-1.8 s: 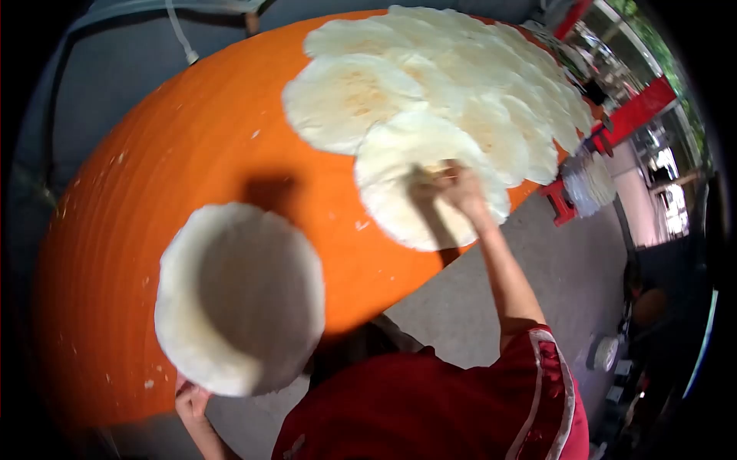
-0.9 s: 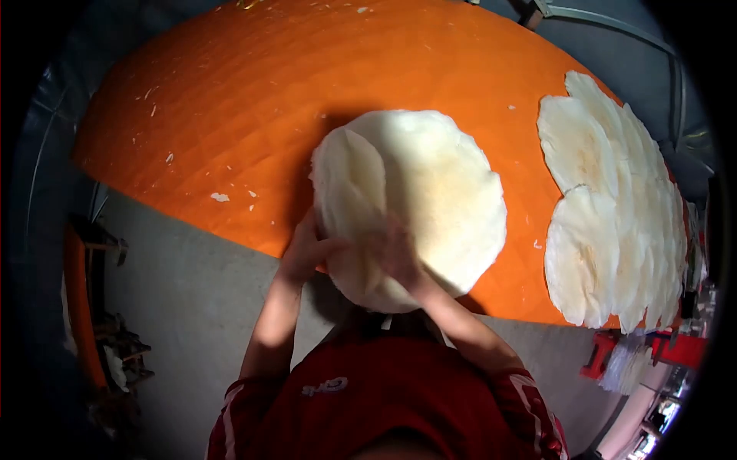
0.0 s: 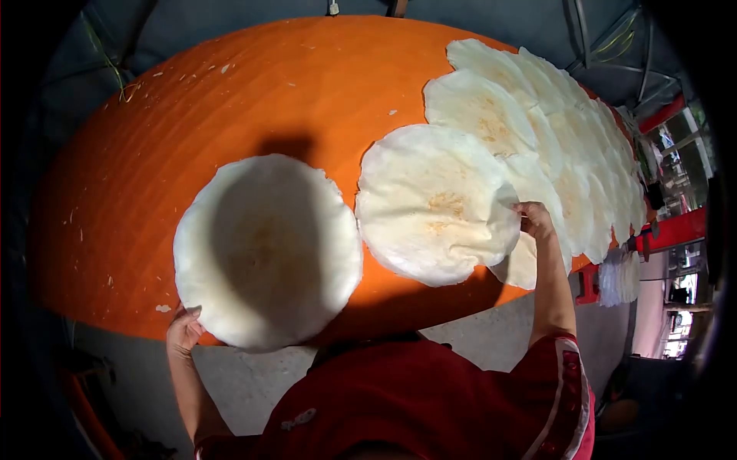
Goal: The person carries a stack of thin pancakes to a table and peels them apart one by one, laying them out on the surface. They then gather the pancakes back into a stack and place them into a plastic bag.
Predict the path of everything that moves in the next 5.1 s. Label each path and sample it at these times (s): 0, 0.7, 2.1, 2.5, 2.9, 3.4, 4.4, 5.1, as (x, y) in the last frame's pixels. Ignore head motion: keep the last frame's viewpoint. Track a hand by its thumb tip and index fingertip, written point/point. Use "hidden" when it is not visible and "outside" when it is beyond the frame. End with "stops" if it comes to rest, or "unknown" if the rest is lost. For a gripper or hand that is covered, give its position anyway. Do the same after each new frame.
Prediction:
small stack of thin pancakes: (267, 252) (258, 255) (227, 274) (243, 261) (257, 266) (267, 251) (231, 257) (259, 255)
thin round pancake: (438, 205) (443, 227) stops
thin round pancake: (267, 252) (269, 251) (262, 253) (272, 247) (272, 231) (412, 141) (406, 141) (406, 141)
thin round pancake: hidden hidden hidden hidden hidden (268, 254) (262, 243) (437, 25)
left hand: (195, 312)/(196, 293) (201, 322)/(199, 301) (203, 303)/(197, 284) (211, 310)/(201, 290) (203, 305)/(206, 295) (196, 310)/(199, 295) (210, 301)/(193, 273) (192, 307)/(198, 298)
right hand: (511, 204)/(508, 203) (455, 223)/(460, 198) (219, 323)/(212, 299) (222, 297)/(219, 293) (264, 191)/(262, 186) (474, 106)/(484, 105) (210, 265)/(210, 253) outside

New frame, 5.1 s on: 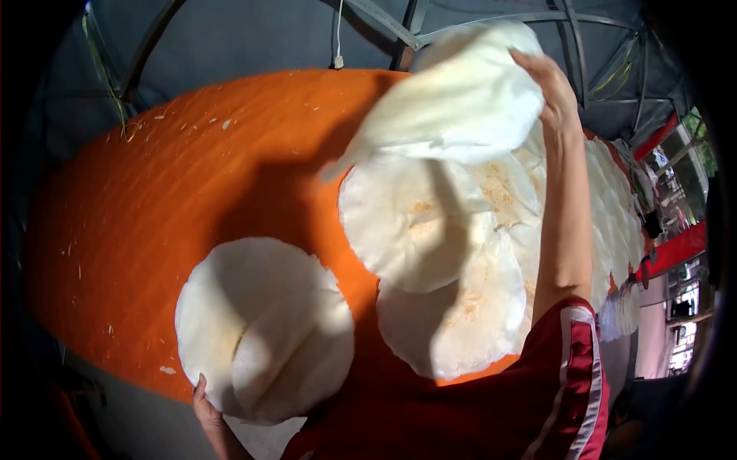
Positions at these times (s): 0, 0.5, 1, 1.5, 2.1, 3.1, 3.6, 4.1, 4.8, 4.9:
small stack of thin pancakes: (265, 329) (260, 326) (235, 341) (237, 343) (260, 331) (217, 343) (189, 329) (176, 337) (152, 338) (153, 337)
thin round pancake: (451, 101) (448, 145) (448, 145) (448, 145) (448, 145) hidden hidden hidden hidden hidden
thin round pancake: (265, 329) (260, 332) (274, 321) (281, 317) (377, 63) (377, 113) stops
thin round pancake: hidden hidden hidden hidden (265, 330) (259, 330) (268, 317) (354, 315) stops
thin round pancake: hidden hidden hidden hidden hidden hidden (181, 334) (167, 342) (158, 335) (156, 335)
left hand: (200, 377)/(204, 366) (200, 386)/(189, 361) (219, 386)/(185, 346) (203, 374)/(185, 352) (196, 373)/(195, 362) (194, 379)/(181, 342) (137, 344)/(135, 334) (137, 354)/(128, 326) (133, 357)/(126, 332) (132, 355)/(126, 332)
right hand: (510, 60)/(498, 56) (460, 157)/(474, 144) (197, 366)/(205, 318) (215, 356)/(214, 347) outside (199, 369)/(215, 327) (266, 324)/(266, 292) (248, 318)/(267, 274) (134, 341)/(147, 325) (133, 342)/(143, 328)

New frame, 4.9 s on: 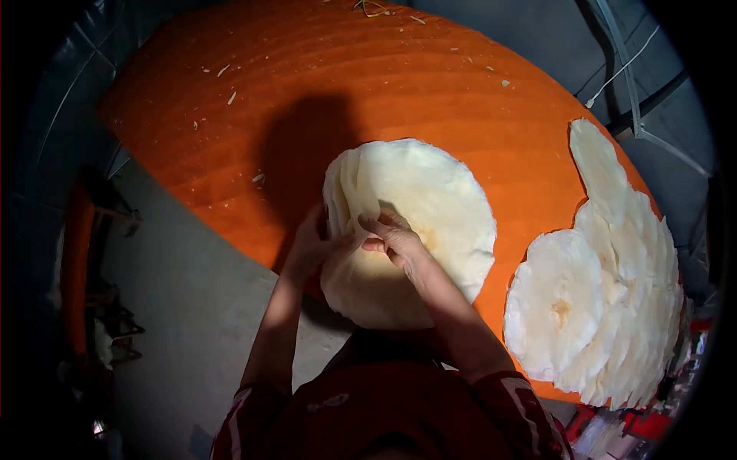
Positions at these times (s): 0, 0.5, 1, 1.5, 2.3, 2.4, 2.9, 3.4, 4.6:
small stack of thin pancakes: (409, 233) (405, 234) (347, 222) (352, 220) (368, 216) (367, 217) (314, 225) (330, 206) (285, 204)
thin round pancake: (415, 233) (414, 234) (487, 200) (560, 195) (574, 202) stops
thin round pancake: hidden hidden (336, 222) (342, 221) (376, 218) (376, 219) (381, 223) (500, 294) (500, 294)
thin round pancake: hidden hidden hidden hidden hidden hidden hidden (331, 207) (347, 200)
left hand: (354, 239)/(340, 201) (343, 238)/(332, 208) (285, 224)/(287, 210) (272, 234)/(275, 226) (299, 225)/(296, 188) (296, 224)/(295, 188) (275, 205)/(278, 199) (239, 185)/(249, 179) (237, 197)/(241, 188)
right hand: (359, 221)/(362, 210) (364, 235)/(363, 208) (578, 183)/(570, 163) (600, 234)/(608, 222) (301, 245)/(331, 182) (297, 239)/(323, 192) (332, 208)/(331, 202) (566, 328)/(575, 327) (308, 183)/(317, 174)

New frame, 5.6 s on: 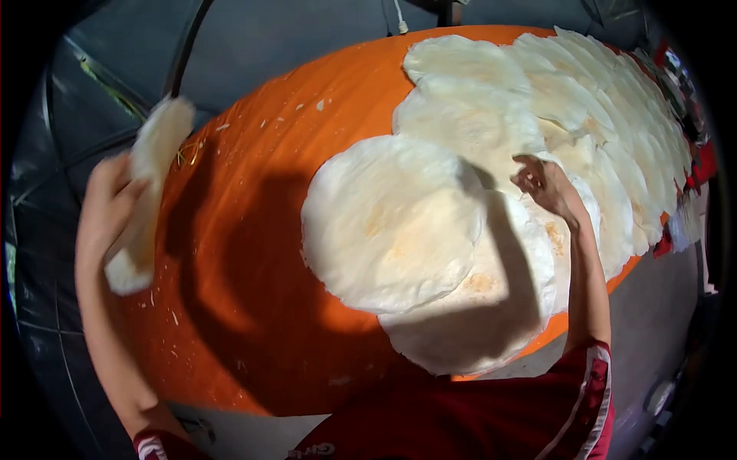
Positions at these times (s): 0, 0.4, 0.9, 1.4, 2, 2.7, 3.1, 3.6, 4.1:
small stack of thin pancakes: (150, 190) (373, 110) (373, 110) (373, 110) hidden hidden hidden hidden hidden
left hand: (142, 186)/(137, 173) (428, 243)/(438, 210) (369, 423)/(372, 418) (511, 434)/(513, 428) (593, 388)/(593, 373) (666, 339)/(667, 336) (664, 281)/(661, 282) (693, 273)/(690, 273) (693, 235)/(687, 242)
right hand: (519, 180)/(519, 163) (584, 280)/(588, 266) (520, 415)/(531, 403) (527, 456)/(534, 450) (592, 423)/(595, 418) (585, 431)/(580, 434) (666, 377)/(665, 379) (665, 369)/(663, 373) (691, 301)/(690, 304)

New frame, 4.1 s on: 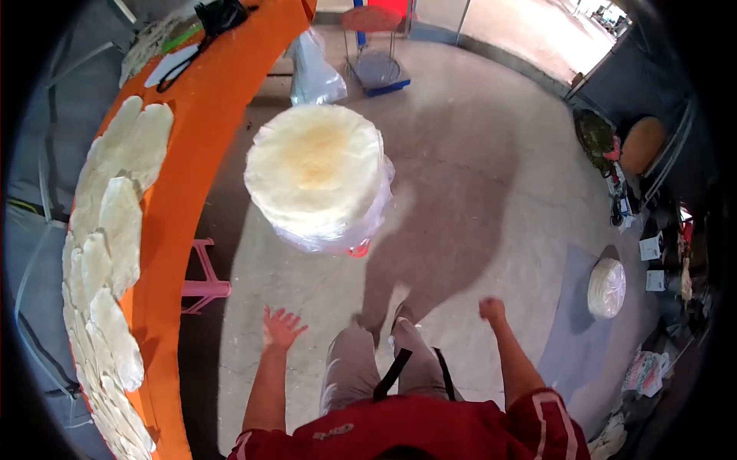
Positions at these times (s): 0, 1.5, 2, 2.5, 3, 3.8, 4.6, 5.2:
clear plastic bag: (340, 230) (276, 173) (282, 153) (300, 145) (291, 151) (277, 145) (322, 133) (370, 137)
left hand: (265, 305)/(284, 309) (312, 252)/(318, 248) (258, 223)/(265, 224) (247, 185)/(249, 190) (254, 180)/(252, 180) (239, 175)/(239, 173) (245, 226)/(259, 226) (341, 244)/(337, 252)
right hand: (477, 304)/(478, 311) (393, 199)/(394, 201) (368, 131)/(369, 134) (343, 117)/(345, 119) (321, 119)/(325, 119) (309, 108)/(314, 105) (361, 118)/(367, 122) (384, 136)/(388, 140)

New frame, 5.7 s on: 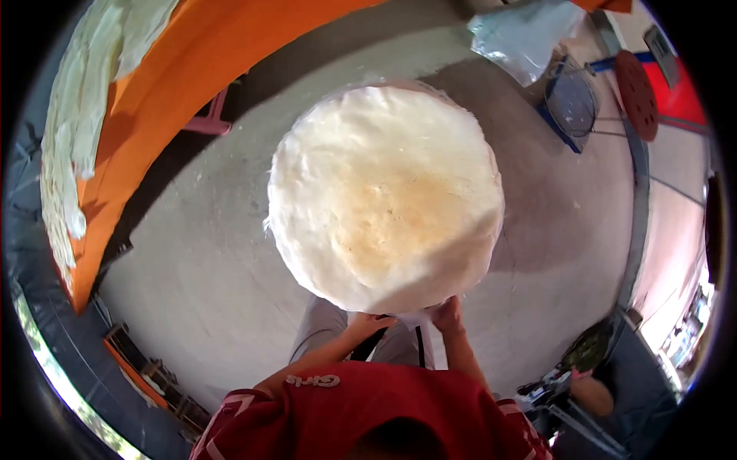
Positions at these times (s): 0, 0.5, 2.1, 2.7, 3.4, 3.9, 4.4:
clear plastic bag: (403, 313) (413, 317) (314, 123) (356, 156) (318, 291) (377, 265) (350, 304)
left hand: (393, 322)/(393, 310) (312, 274)/(314, 272) (279, 166)/(272, 164) (314, 280)/(312, 281) (295, 412)/(292, 411) (502, 377)/(491, 370) (463, 386)/(448, 394)
right hand: (452, 293)/(437, 285) (459, 286)/(440, 280) (437, 81)/(442, 81) (506, 146)/(498, 136) outside (555, 173)/(532, 177) (364, 450)/(33, 181)

